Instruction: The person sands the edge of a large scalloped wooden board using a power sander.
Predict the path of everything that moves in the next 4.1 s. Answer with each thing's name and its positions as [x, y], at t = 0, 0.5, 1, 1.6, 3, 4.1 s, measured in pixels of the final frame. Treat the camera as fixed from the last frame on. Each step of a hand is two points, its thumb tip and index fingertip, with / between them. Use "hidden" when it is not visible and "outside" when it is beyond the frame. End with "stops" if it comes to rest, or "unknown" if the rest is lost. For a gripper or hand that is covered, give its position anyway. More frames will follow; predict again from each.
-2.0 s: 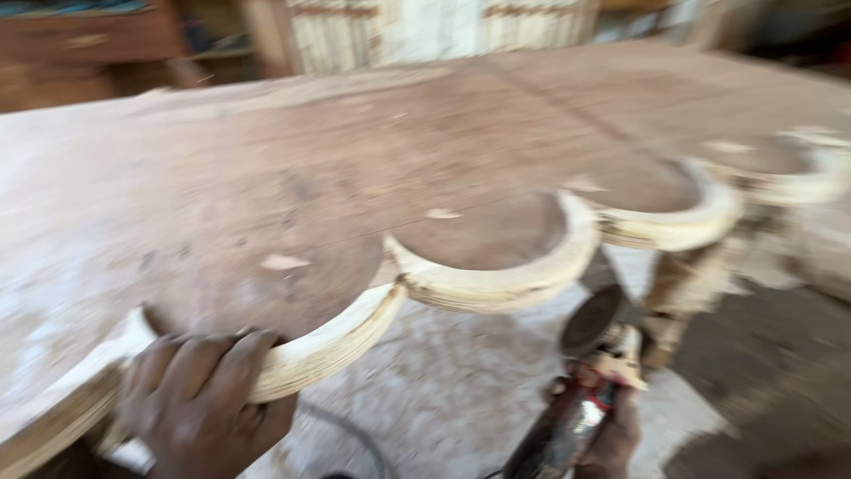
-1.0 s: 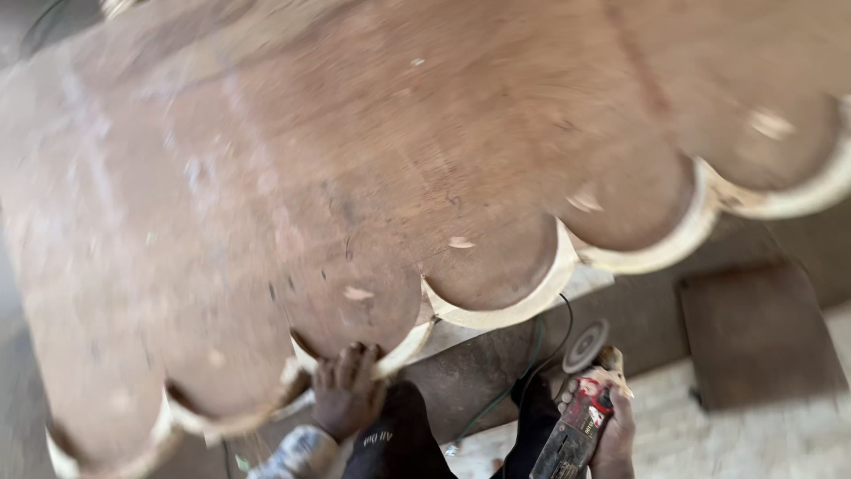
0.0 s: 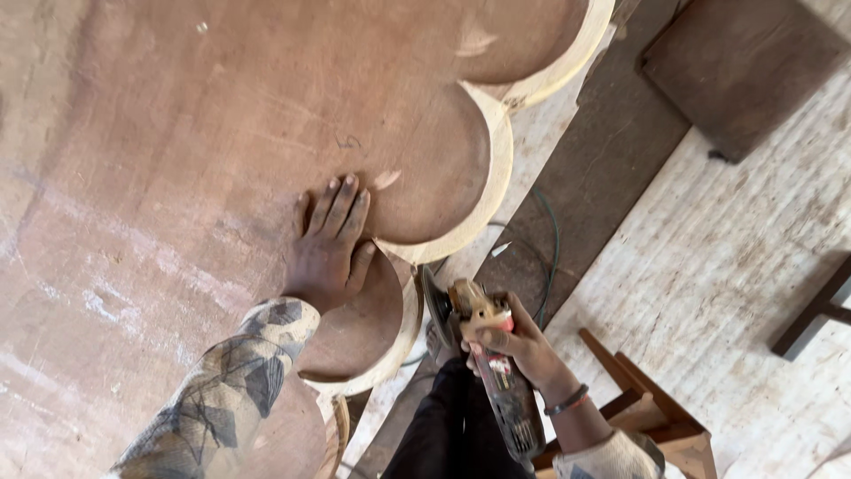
red and black angle grinder sander: [489, 353] [479, 363] [450, 402] [422, 446] [441, 409] [493, 346]
left hand: [371, 245]/[364, 191] [371, 244]/[364, 188] [372, 230]/[364, 176] [368, 219]/[357, 168] [369, 219]/[360, 165] [374, 221]/[367, 167]
right hand: [484, 331]/[479, 303] [472, 343]/[469, 310] [458, 385]/[453, 350] [429, 432]/[430, 391] [448, 397]/[448, 361] [496, 326]/[483, 296]

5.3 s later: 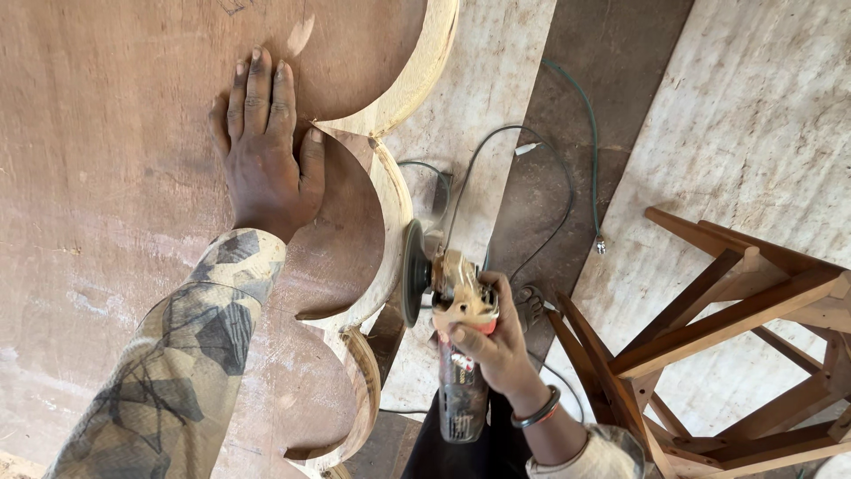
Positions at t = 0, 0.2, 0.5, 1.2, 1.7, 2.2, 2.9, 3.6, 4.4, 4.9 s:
red and black angle grinder sander: [461, 343] [452, 361] [451, 370] [486, 296] [438, 369] [461, 398] [545, 406] [535, 424] [440, 385] [430, 370]
left hand: [313, 129]/[279, 66] [314, 129]/[278, 63] [313, 129]/[277, 63] [313, 131]/[278, 64] [308, 131]/[272, 64] [302, 134]/[272, 90] [342, 439]/[302, 394] [395, 463]/[340, 422] [309, 232]/[275, 189] [306, 227]/[273, 185]
right hand: [457, 334]/[462, 284] [449, 352]/[456, 304] [447, 366]/[452, 314] [484, 279]/[474, 235] [440, 365]/[447, 312] [477, 387]/[478, 337] [580, 383]/[551, 356] [569, 387]/[532, 365] [485, 332]/[434, 328] [471, 327]/[417, 324]

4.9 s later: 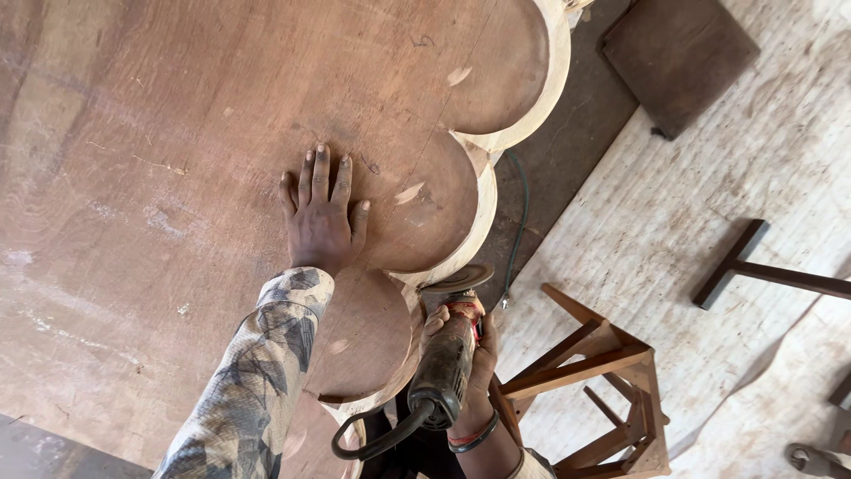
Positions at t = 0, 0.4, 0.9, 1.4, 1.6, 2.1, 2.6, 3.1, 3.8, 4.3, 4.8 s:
red and black angle grinder sander: [451, 342] [458, 336] [479, 336] [513, 321] [528, 308] [554, 270] [549, 283] [500, 326] [492, 344] [529, 354] [504, 345]
right hand: [491, 311]/[444, 304] [495, 304]/[450, 304] [504, 295]/[463, 302] [538, 269]/[491, 282] [549, 253]/[501, 270] [561, 214]/[525, 226] [565, 231]/[524, 241] [528, 282]/[478, 289] [535, 296]/[485, 294] [547, 312]/[511, 317] [490, 327]/[479, 298]

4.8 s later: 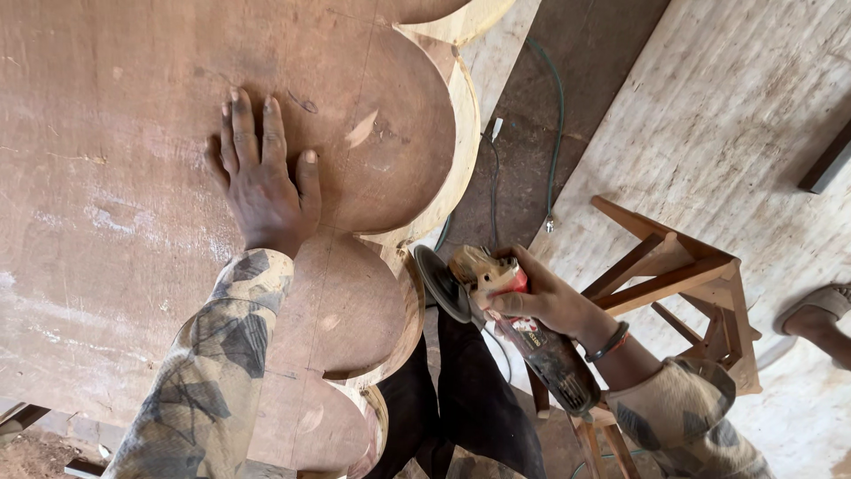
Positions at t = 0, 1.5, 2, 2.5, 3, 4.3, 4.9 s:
red and black angle grinder sander: [519, 317] [471, 386] [451, 402] [502, 318] [503, 301] [458, 372] [484, 358]
left hand: [309, 148]/[268, 98] [329, 124]/[277, 64] [323, 123]/[272, 60] [326, 118]/[273, 50] [330, 116]/[278, 47] [366, 117]/[326, 29] [329, 99]/[317, 35]
right hand: [495, 299]/[487, 265] [472, 365]/[463, 323] [455, 383]/[451, 344] [488, 301]/[479, 267] [487, 294]/[479, 254] [453, 369]/[465, 316] [468, 370]/[508, 320]

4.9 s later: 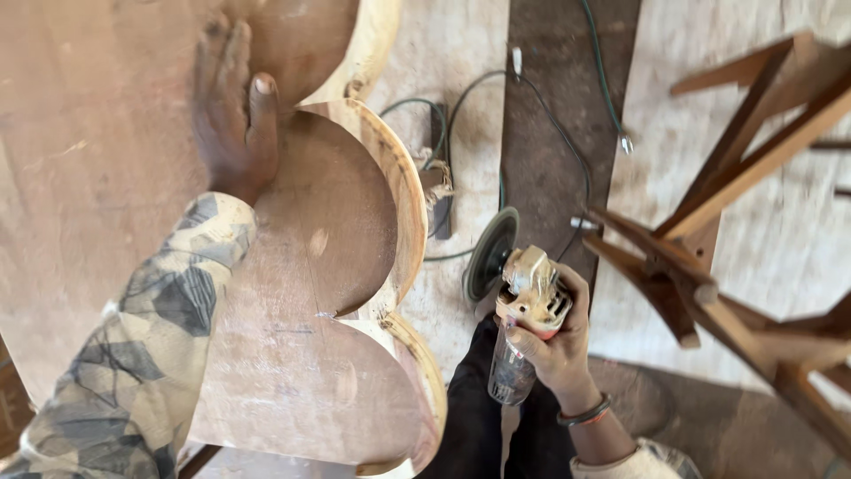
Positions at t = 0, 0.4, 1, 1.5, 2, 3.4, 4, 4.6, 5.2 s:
red and black angle grinder sander: [525, 317] [529, 303] [495, 248] [467, 304] [447, 304] [456, 241] [448, 275] [472, 196] [474, 216]
left hand: [265, 85]/[238, 31] [318, 216]/[280, 141] [344, 286]/[347, 243] [302, 340]/[319, 230] [288, 344]/[315, 222] [324, 334]/[336, 224] [332, 326]/[339, 221] [329, 315]/[338, 218] [338, 324]/[343, 225]
right hand: [508, 334]/[545, 266] [522, 316]/[570, 254] [491, 266]/[539, 220] [449, 312]/[494, 292] [435, 315]/[470, 297] [450, 253]/[470, 202] [447, 281]/[464, 260] [467, 202]/[477, 141] [469, 226]/[478, 168]

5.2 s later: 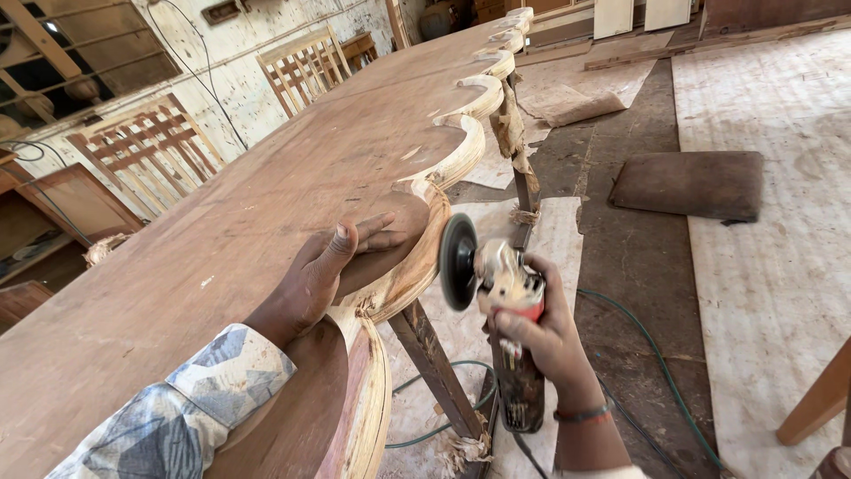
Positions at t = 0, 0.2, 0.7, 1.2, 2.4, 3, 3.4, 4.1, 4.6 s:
red and black angle grinder sander: [509, 317] [514, 313] [525, 417] [505, 412] [498, 433] hidden hidden [542, 414] [514, 393]
left hand: [347, 226]/[390, 222] [348, 226]/[391, 222] [350, 223]/[393, 220] [354, 225]/[393, 223] [378, 220]/[409, 217] [375, 197]/[406, 211] [359, 220]/[389, 231] outside/[238, 403] outside/[228, 434]
right hand: [502, 318]/[522, 259] [514, 296]/[523, 253] [547, 384]/[509, 355] [514, 375]/[466, 323] [522, 436]/[490, 353] unknown

